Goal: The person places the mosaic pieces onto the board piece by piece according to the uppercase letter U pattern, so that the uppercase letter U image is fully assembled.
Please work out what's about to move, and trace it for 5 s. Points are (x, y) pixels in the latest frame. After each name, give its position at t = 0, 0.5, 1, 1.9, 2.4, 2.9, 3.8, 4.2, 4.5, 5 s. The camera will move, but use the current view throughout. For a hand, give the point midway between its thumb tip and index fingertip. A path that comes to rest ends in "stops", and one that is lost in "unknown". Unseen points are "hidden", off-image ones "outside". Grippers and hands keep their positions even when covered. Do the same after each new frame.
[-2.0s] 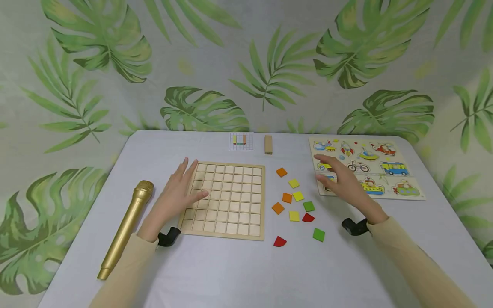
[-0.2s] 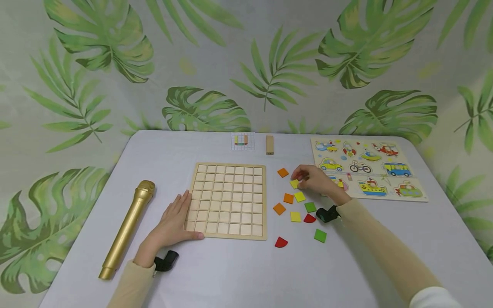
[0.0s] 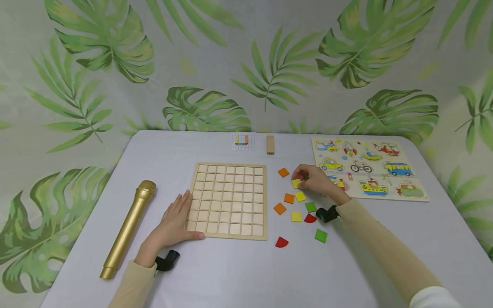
yellow square tile: (296, 183) (293, 183) (273, 178) (225, 173) (213, 174) stops
right hand: (299, 182) (295, 179) (276, 174) (229, 170) (216, 171) (214, 174) (243, 166) (270, 168) (284, 173) (295, 178)

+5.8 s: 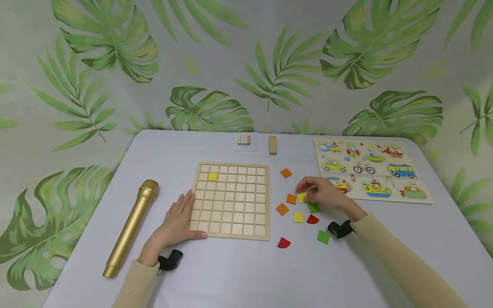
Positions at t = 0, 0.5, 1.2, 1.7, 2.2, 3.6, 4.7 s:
yellow square tile: (302, 197) (303, 197) (295, 191) (273, 187) (252, 183) (211, 183) (211, 185)
right hand: (302, 194) (303, 196) (296, 188) (275, 183) (255, 179) (216, 179) (234, 173)

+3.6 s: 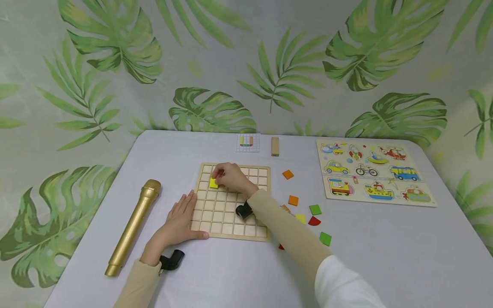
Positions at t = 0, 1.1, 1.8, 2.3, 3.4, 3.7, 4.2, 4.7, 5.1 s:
yellow square tile: (301, 218) (301, 218) (301, 218) (301, 218) (301, 218) (300, 219) (301, 220) (283, 204) (258, 195)
right hand: (218, 180) (237, 174) (278, 174) (298, 183) (302, 212) (302, 217) (300, 217) (284, 200) (260, 191)

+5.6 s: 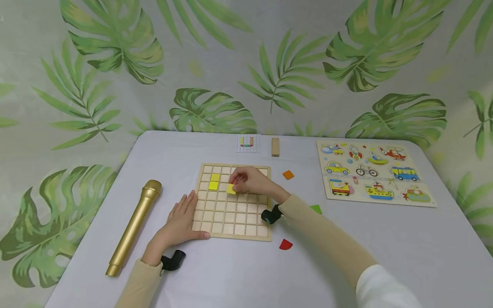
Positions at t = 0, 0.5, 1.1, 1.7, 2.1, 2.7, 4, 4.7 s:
yellow square tile: (232, 189) (215, 190) (212, 194) stops
right hand: (235, 185) (218, 186) (215, 190) (216, 191) (227, 185) (266, 177) (310, 194) (315, 215)

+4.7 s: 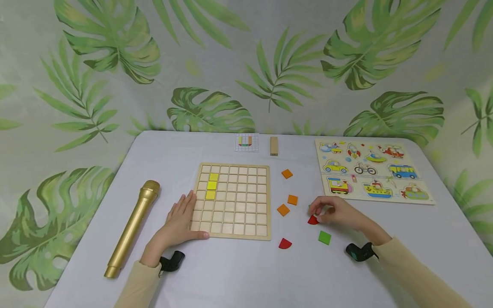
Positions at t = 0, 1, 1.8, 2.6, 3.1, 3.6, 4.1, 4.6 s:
red quarter-circle tile: (313, 221) (310, 217) (277, 201) (232, 198) (217, 200) (209, 204) stops
right hand: (314, 214) (311, 216) (278, 199) (236, 195) (220, 197) (214, 200) (216, 201) (220, 197)

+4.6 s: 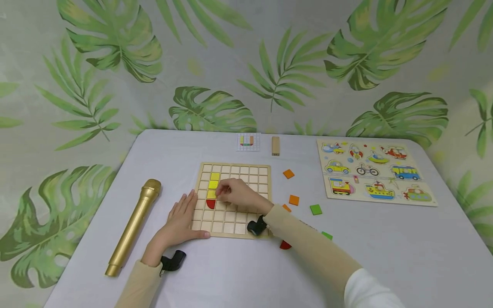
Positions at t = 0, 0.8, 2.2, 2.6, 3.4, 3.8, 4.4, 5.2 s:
green square tile: (316, 210) (316, 210) (316, 210) (316, 210) (317, 210) (317, 211) (303, 205) (258, 194)
right hand: (222, 196) (271, 188) (323, 197) (322, 203) (320, 208) (321, 208) (307, 200) (264, 190)

